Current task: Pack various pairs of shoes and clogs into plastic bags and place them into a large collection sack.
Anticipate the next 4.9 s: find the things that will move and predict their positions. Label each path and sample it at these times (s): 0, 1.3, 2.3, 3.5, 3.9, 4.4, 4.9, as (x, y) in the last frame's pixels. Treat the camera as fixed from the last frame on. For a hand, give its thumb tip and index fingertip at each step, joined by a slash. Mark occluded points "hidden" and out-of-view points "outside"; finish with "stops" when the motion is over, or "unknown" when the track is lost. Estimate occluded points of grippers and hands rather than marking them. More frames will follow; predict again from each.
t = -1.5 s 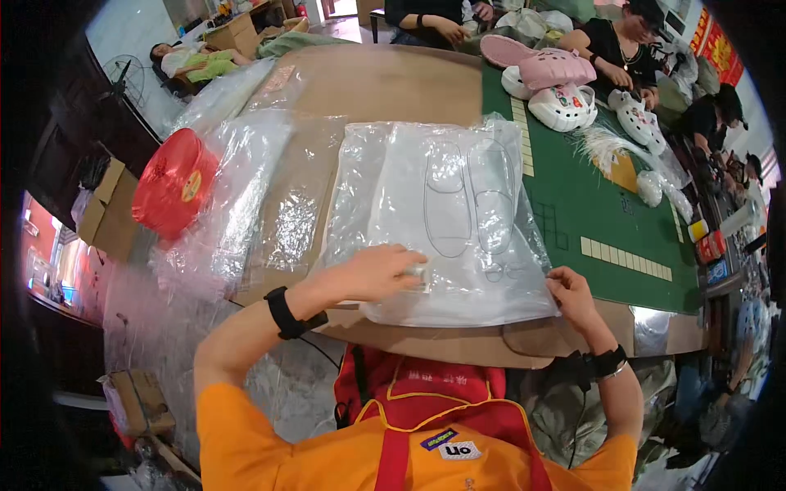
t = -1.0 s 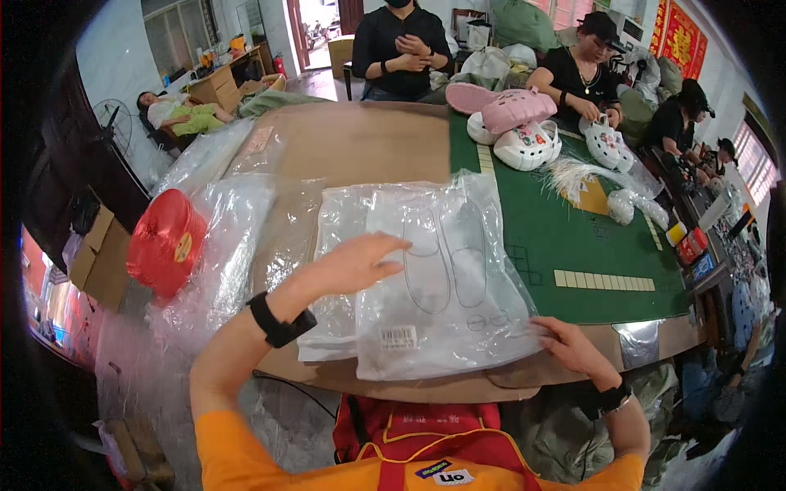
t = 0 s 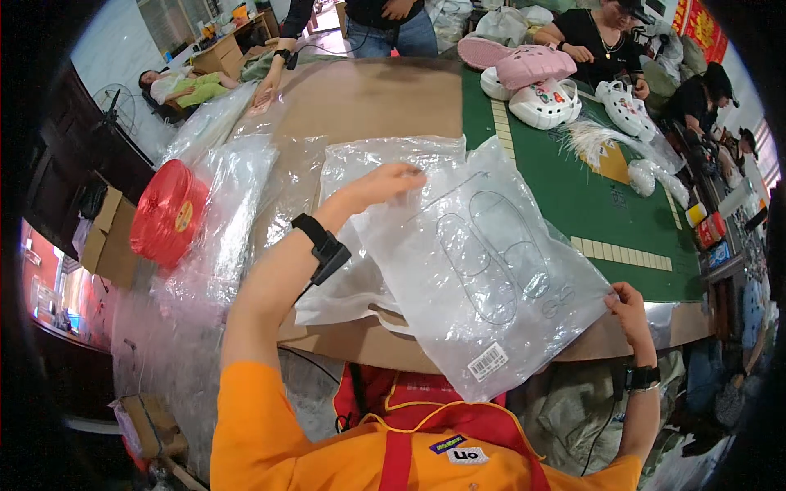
clear plastic bag with shoe outline print: (481, 264) (445, 239) (449, 175) (407, 209) stops
pink clog with charms: (536, 66) (536, 66) (536, 66) (535, 68) (526, 65) (519, 82) (557, 103)
left hand: (419, 174)/(416, 174) (468, 149)/(473, 119) (405, 227)/(435, 215) (376, 319)/(386, 293) stops
right hand: (607, 299)/(608, 294) (575, 273)/(571, 258) (555, 250)/(549, 246) (511, 69)/(546, 84) (524, 77)/(560, 61) (512, 68)/(530, 58) (565, 67)/(586, 73)

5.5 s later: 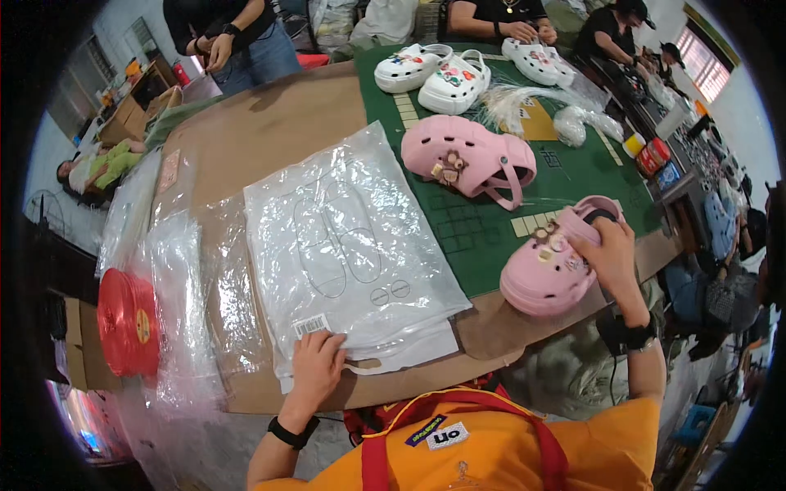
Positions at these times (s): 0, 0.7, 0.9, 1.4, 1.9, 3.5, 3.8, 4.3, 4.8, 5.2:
pink clog with charms: (559, 260) (491, 233) (491, 233) (491, 233) (491, 233) (273, 333) (273, 327) (287, 328) (283, 316) (195, 329)
pink clog with charms: (469, 160) (469, 160) (465, 156) (495, 166) (495, 179) (338, 312) (350, 308) (352, 304) (345, 298) (256, 322)
left hand: (343, 354)/(341, 338) (329, 370)/(330, 358) (330, 369)/(331, 356) (330, 366)/(333, 354) (332, 363)/(334, 351) (249, 347)/(242, 330) (303, 348)/(277, 327) (312, 314)/(302, 328) (305, 312)/(295, 312) (215, 346)/(211, 341)
right hand: (575, 240)/(595, 239) (516, 200)/(520, 197) (519, 183)/(528, 185) (530, 141)/(536, 153) (532, 217)/(540, 201) (398, 326)/(404, 316) (408, 350)/(403, 333) (402, 354)/(400, 337) (418, 354)/(408, 333) (405, 367)/(395, 336)

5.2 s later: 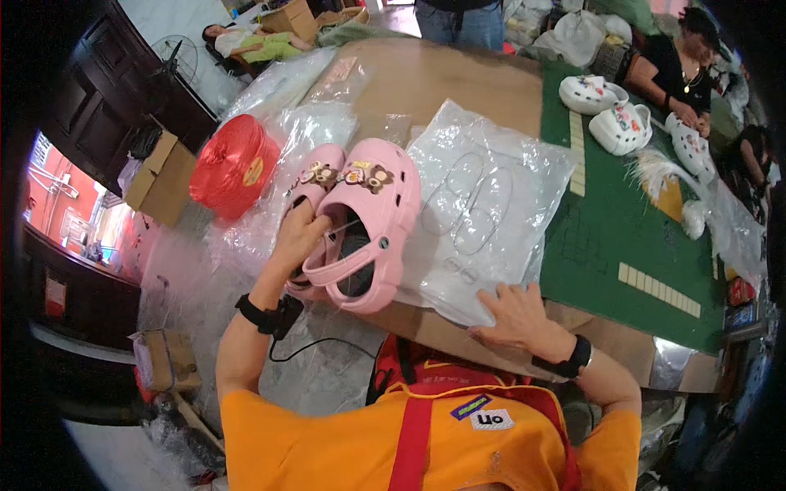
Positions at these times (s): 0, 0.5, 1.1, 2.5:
pink clog with charms: (313, 196) (290, 224) (290, 225) (455, 258)
pink clog with charms: (368, 223) (346, 244) (342, 248) (427, 352)
left hand: (325, 218)/(321, 214) (312, 237)/(301, 239) (309, 241)/(299, 244) (395, 299)/(418, 281)
right hand: (476, 331)/(483, 300) (479, 320)/(484, 301) (483, 317)/(485, 310) (510, 258)/(511, 215)

